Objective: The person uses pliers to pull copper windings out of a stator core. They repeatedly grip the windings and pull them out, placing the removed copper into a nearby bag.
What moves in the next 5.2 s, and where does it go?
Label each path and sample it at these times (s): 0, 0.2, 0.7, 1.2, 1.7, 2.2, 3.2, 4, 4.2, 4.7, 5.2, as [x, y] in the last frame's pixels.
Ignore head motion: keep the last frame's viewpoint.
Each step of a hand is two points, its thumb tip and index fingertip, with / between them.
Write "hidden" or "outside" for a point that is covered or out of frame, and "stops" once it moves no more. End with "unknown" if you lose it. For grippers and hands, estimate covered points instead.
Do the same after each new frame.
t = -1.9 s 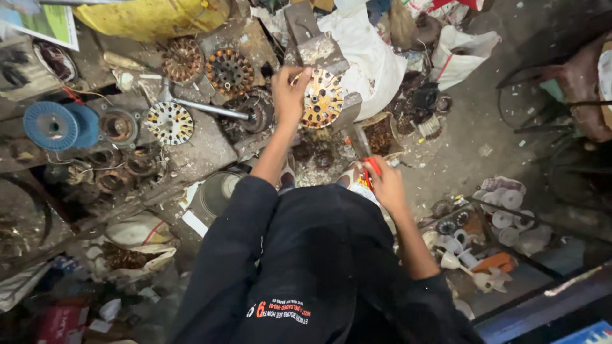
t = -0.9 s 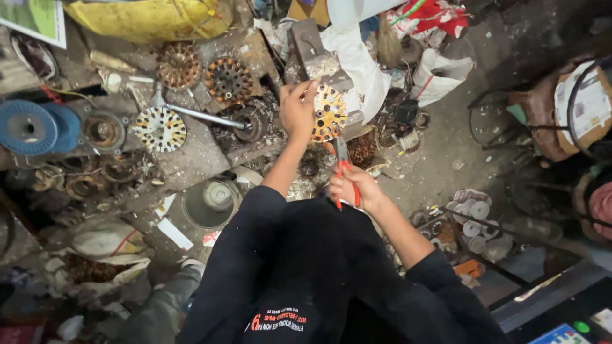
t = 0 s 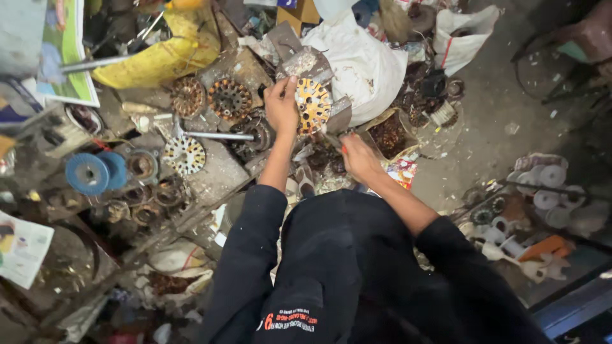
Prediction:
red-handled pliers: [338, 147] [374, 166] [414, 212] [359, 160] [363, 149] [362, 155] [338, 146] [412, 213] [410, 188] [352, 150] [344, 151]
yellow and white slotted stator core: [307, 106] [304, 108] [307, 111] [312, 109] [317, 109] [321, 107] [309, 106] [301, 109] [307, 107] [311, 103] [310, 101]
left hand: [294, 72]/[290, 73] [293, 75]/[288, 76] [279, 89]/[284, 91] [290, 76]/[293, 72] [301, 83]/[304, 80] [307, 84]/[307, 79] [291, 79]/[293, 75] [279, 90]/[282, 86] [288, 84]/[284, 90] [296, 73]/[296, 70] [297, 73]/[296, 70]
right hand: [341, 146]/[339, 135] [369, 169]/[369, 159] [402, 201]/[401, 202] [362, 167]/[364, 161] [373, 160]/[376, 153] [359, 160]/[361, 166] [341, 149]/[341, 137] [401, 203]/[402, 205] [403, 176]/[399, 178] [354, 157]/[357, 154] [345, 156]/[342, 159]

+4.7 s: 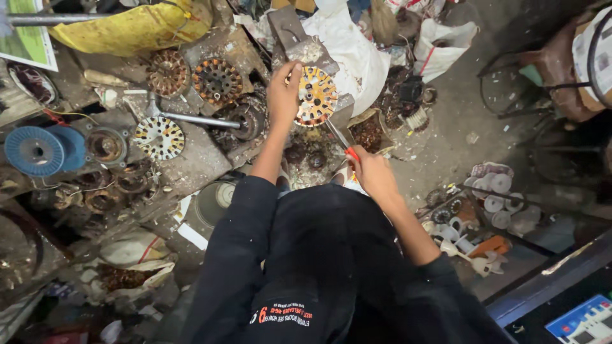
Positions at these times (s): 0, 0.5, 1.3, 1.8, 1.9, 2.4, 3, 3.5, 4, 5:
red-handled pliers: [347, 147] [337, 148] [329, 151] [323, 141] [320, 140] [316, 130] [376, 187] [387, 190] [372, 163] [353, 137]
yellow and white slotted stator core: [311, 96] [310, 94] [306, 98] [308, 96] [306, 95] [300, 94] [295, 99] [301, 99] [309, 95] [315, 95]
left hand: [299, 61]/[297, 59] [299, 61]/[297, 59] [298, 67]/[295, 62] [298, 64]/[295, 61] [294, 63]/[291, 61] [293, 62]/[291, 60] [287, 66]/[286, 64] [279, 65]/[280, 69] [289, 62]/[287, 69] [305, 62]/[301, 63]
right hand: [350, 155]/[351, 152] [337, 153]/[334, 156] [333, 155]/[324, 155] [315, 148]/[318, 143] [316, 148]/[322, 138] [331, 143]/[327, 133] [366, 184]/[368, 178] [382, 178]/[378, 180] [370, 165]/[369, 159] [369, 153]/[365, 140]

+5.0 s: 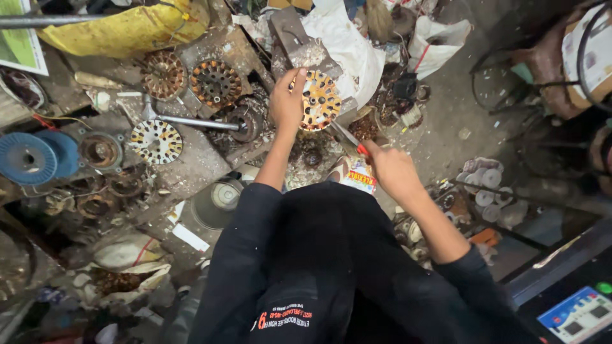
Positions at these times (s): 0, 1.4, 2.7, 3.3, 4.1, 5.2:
red-handled pliers: [354, 142] [335, 136] [385, 213] [354, 152] [331, 146] [373, 168]
yellow and white slotted stator core: [315, 100] [305, 100] [298, 105] [316, 102] stops
left hand: [304, 68]/[300, 67] [298, 68]/[293, 64] [282, 76]/[283, 77] [308, 63]/[307, 60] [303, 72]/[299, 69] [304, 72]/[294, 72]
right hand: [370, 158]/[365, 145] [339, 142]/[339, 140] [375, 205]/[376, 206] [355, 162]/[357, 157] [329, 149]/[332, 145] [371, 171]/[372, 168]

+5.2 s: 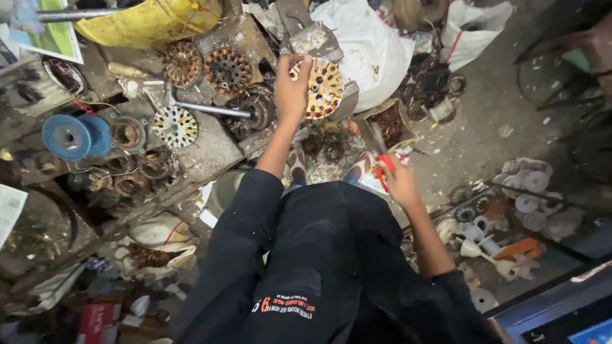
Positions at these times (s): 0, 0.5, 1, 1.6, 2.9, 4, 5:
red-handled pliers: [382, 158] [363, 127] [359, 136] [340, 127] [393, 199] [353, 126] [342, 137]
yellow and white slotted stator core: [318, 88] [321, 88] [320, 88] [313, 89] [303, 93] [320, 90] [314, 88]
left hand: [305, 55]/[298, 56] [314, 57]/[312, 53] [314, 56]/[311, 49] [308, 59]/[304, 55] [297, 62]/[294, 58] [312, 59]/[310, 54] [303, 56]/[303, 53]
right hand: [380, 161]/[382, 158] [372, 138]/[373, 131] [360, 137]/[357, 140] [339, 132]/[341, 132] [387, 192]/[389, 189] [364, 143]/[368, 140] [336, 138]/[333, 129]

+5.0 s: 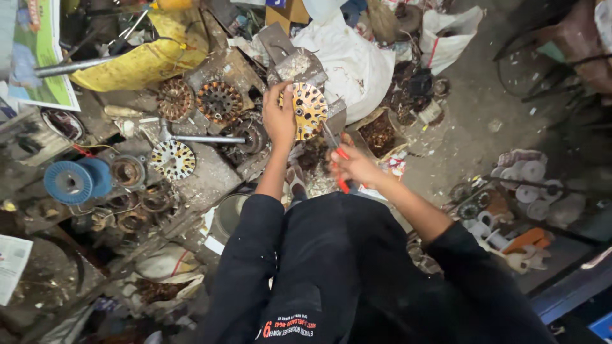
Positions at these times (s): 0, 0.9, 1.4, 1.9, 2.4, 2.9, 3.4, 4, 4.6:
red-handled pliers: [336, 153] [398, 195] [353, 151] [344, 152] [344, 149] [337, 148] [315, 145] [401, 226] [414, 236]
yellow and white slotted stator core: [303, 111] [302, 112] [309, 109] [309, 107] [306, 110] [303, 109] [295, 114] [292, 113] [286, 126]
left hand: [289, 82]/[288, 79] [284, 88]/[280, 86] [297, 80]/[293, 77] [296, 76]/[292, 73] [291, 80]/[289, 76] [287, 77]/[283, 72] [283, 84]/[280, 83] [281, 89]/[272, 86] [265, 117]/[268, 119]
right hand: [330, 155]/[326, 146] [388, 185]/[386, 189] [355, 158]/[359, 156] [340, 153]/[336, 155] [339, 152]/[336, 153] [329, 150]/[327, 149] [330, 150]/[327, 139] [393, 220]/[392, 220] [409, 216]/[401, 221]

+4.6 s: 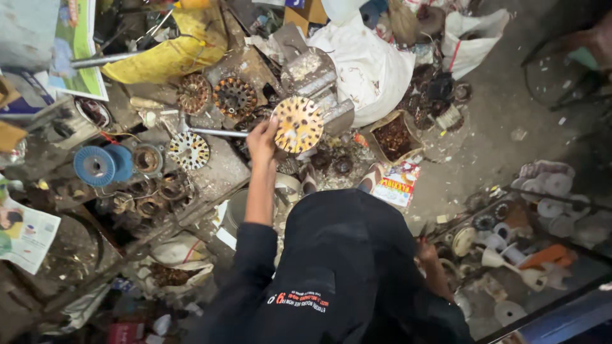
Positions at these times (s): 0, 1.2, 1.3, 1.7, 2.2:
red-handled pliers: [421, 242] [417, 199] [416, 199] [423, 211] [412, 189]
yellow and white slotted stator core: [296, 124] [323, 115] [326, 109] [329, 103] [325, 104]
left hand: [276, 115]/[279, 117] [344, 136]/[327, 112] [343, 113]/[323, 93] [328, 101]/[329, 93] [324, 97]/[323, 75]
right hand: [417, 221]/[408, 226] [408, 188]/[405, 190] [407, 188]/[404, 190] [417, 197]/[411, 196] [404, 180]/[404, 181]

